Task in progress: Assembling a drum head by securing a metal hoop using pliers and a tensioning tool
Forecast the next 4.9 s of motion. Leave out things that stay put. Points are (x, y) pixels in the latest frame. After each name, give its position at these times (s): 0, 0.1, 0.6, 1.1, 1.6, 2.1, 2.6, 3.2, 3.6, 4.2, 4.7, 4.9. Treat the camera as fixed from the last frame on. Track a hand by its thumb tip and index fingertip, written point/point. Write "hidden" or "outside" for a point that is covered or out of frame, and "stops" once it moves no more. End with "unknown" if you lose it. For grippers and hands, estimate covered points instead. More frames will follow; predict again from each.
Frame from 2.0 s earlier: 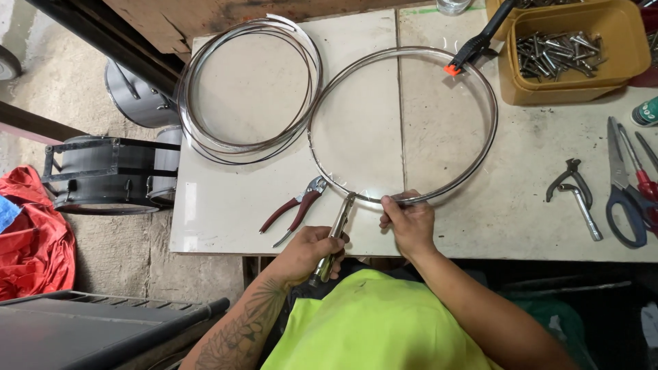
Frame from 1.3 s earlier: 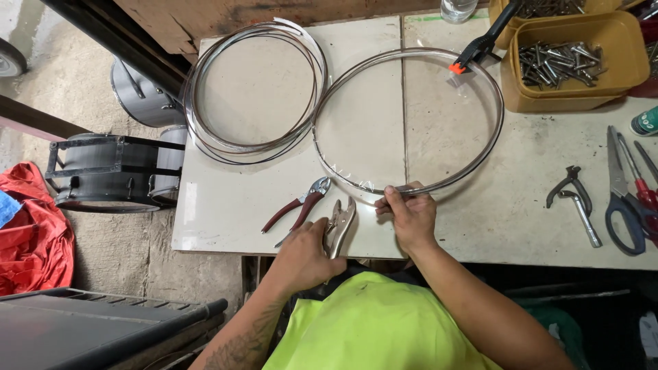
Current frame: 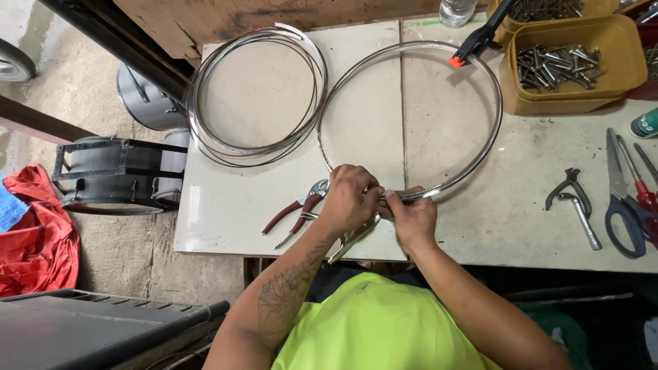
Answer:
silver locking pliers: (344, 236) (344, 236) (353, 227) (362, 232) (364, 230) (365, 231) (367, 231) (368, 232) (368, 234) (368, 234) (358, 231) (358, 234)
left hand: (381, 191)/(375, 190) (380, 193)/(373, 187) (331, 264)/(328, 218) (359, 282)/(371, 238) (366, 275)/(373, 252) (366, 272)/(373, 254) (370, 271)/(373, 258) (368, 272)/(372, 254) (367, 273)/(373, 256) (369, 271)/(372, 260) (363, 269)/(362, 262) (361, 270)/(362, 262)
right hand: (379, 191)/(388, 199) (380, 189)/(389, 197) (388, 189)/(400, 195) (390, 184)/(400, 193) (389, 184)/(398, 194) (389, 185)/(398, 195) (389, 187)/(400, 196) (386, 190)/(399, 196) (385, 191)/(399, 196) (386, 191)/(397, 197) (383, 233)/(388, 230) (385, 197)/(387, 215)

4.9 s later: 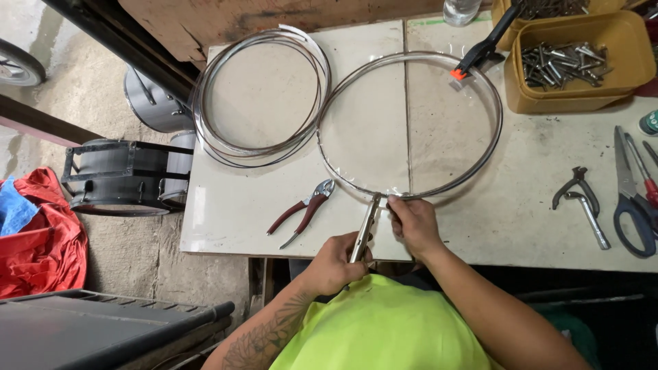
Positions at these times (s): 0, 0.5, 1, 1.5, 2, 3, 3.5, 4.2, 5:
red-handled pliers: (306, 211) (306, 211) (306, 211) (306, 211) (306, 211) (309, 208) (315, 212) (343, 215) (336, 215)
left hand: (368, 267)/(369, 260) (373, 271)/(373, 261) (378, 273)/(376, 262) (376, 275)/(378, 267) (372, 263)/(370, 255) (313, 227)/(299, 206) (324, 230)/(321, 235) (343, 239)/(359, 212) (330, 241)/(339, 240)
right hand: (392, 195)/(394, 213) (393, 191)/(393, 205) (393, 190)/(393, 204) (390, 192)/(390, 206) (352, 300)/(341, 286) (342, 295)/(343, 305) (345, 290)/(344, 308) (339, 281)/(337, 311) (336, 279)/(331, 309)

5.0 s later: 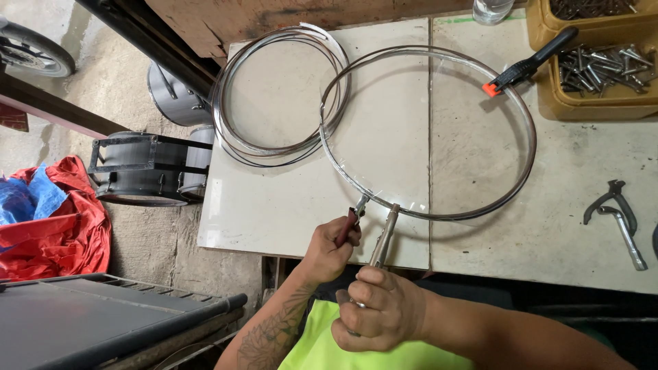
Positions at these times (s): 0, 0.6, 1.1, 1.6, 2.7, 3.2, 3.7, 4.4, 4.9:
silver locking pliers: (379, 253) (372, 249) (372, 250) (367, 250) (366, 249) (368, 253) (375, 256) stops
left hand: (343, 247)/(353, 246) (346, 252)/(365, 222) (344, 253)/(355, 250) (341, 256)/(360, 235) (361, 265)/(345, 265) (331, 263)/(346, 256) (339, 253)/(356, 243) (334, 254)/(339, 255) (337, 263)/(339, 264)
right hand: (349, 291)/(343, 321) (339, 296)/(338, 317) (337, 298)/(336, 317) (334, 297)/(332, 315) (333, 301)/(333, 313) (338, 302)/(337, 314) (340, 300)/(341, 324) (343, 300)/(345, 326) (341, 309)/(342, 321)

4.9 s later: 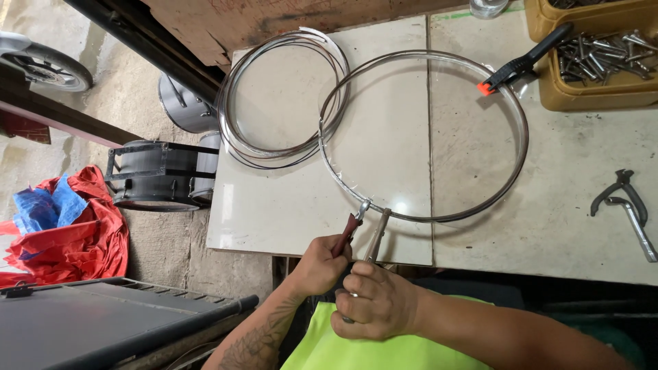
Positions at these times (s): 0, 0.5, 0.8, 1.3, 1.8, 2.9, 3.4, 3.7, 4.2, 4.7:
silver locking pliers: (372, 252) (371, 253) (371, 254) (375, 256) (373, 258) (371, 256) (370, 257) (371, 253) (356, 253) (351, 248)
red-handled pliers: (350, 227) (336, 221) (337, 222) (326, 214) (349, 231) (337, 233) (330, 207) (327, 215) stops
left hand: (340, 261)/(341, 262) (328, 258)/(338, 254) (323, 260)/(325, 259) (315, 251)/(315, 251) (334, 271)/(335, 273) (324, 259)/(320, 262) (347, 235)/(341, 238) (370, 254)/(366, 263) (359, 253)/(371, 261) (356, 252)/(357, 261)
right hand: (340, 304)/(341, 316) (339, 302)/(342, 315) (337, 302)/(343, 315) (343, 302)/(346, 319) (339, 307)/(345, 318) (332, 305)/(341, 316) (334, 308)/(313, 322) (332, 308)/(315, 324) (422, 246)/(428, 242) (421, 236)/(435, 210)

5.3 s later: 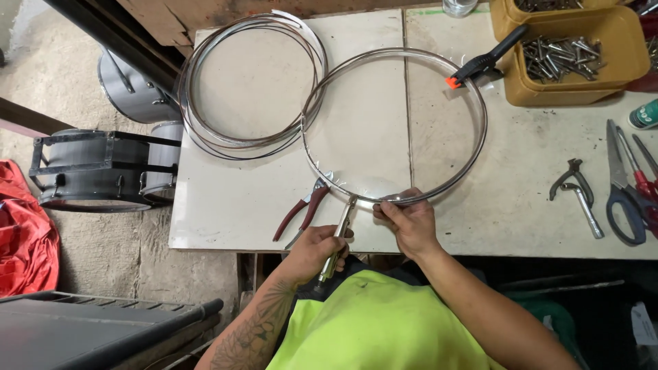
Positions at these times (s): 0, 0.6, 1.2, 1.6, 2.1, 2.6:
silver locking pliers: (336, 239) (337, 239) (350, 241) (372, 235) (377, 234) (378, 235)
left hand: (345, 241)/(355, 240) (333, 232)/(359, 234) (357, 285)/(363, 247) (371, 279)/(385, 230) (375, 278)/(389, 233) (378, 277)/(391, 237)
right hand: (384, 205)/(397, 201) (384, 193)/(403, 192) (390, 183)/(406, 190) (392, 180)/(409, 189) (390, 182)/(406, 191) (389, 184)/(403, 192)

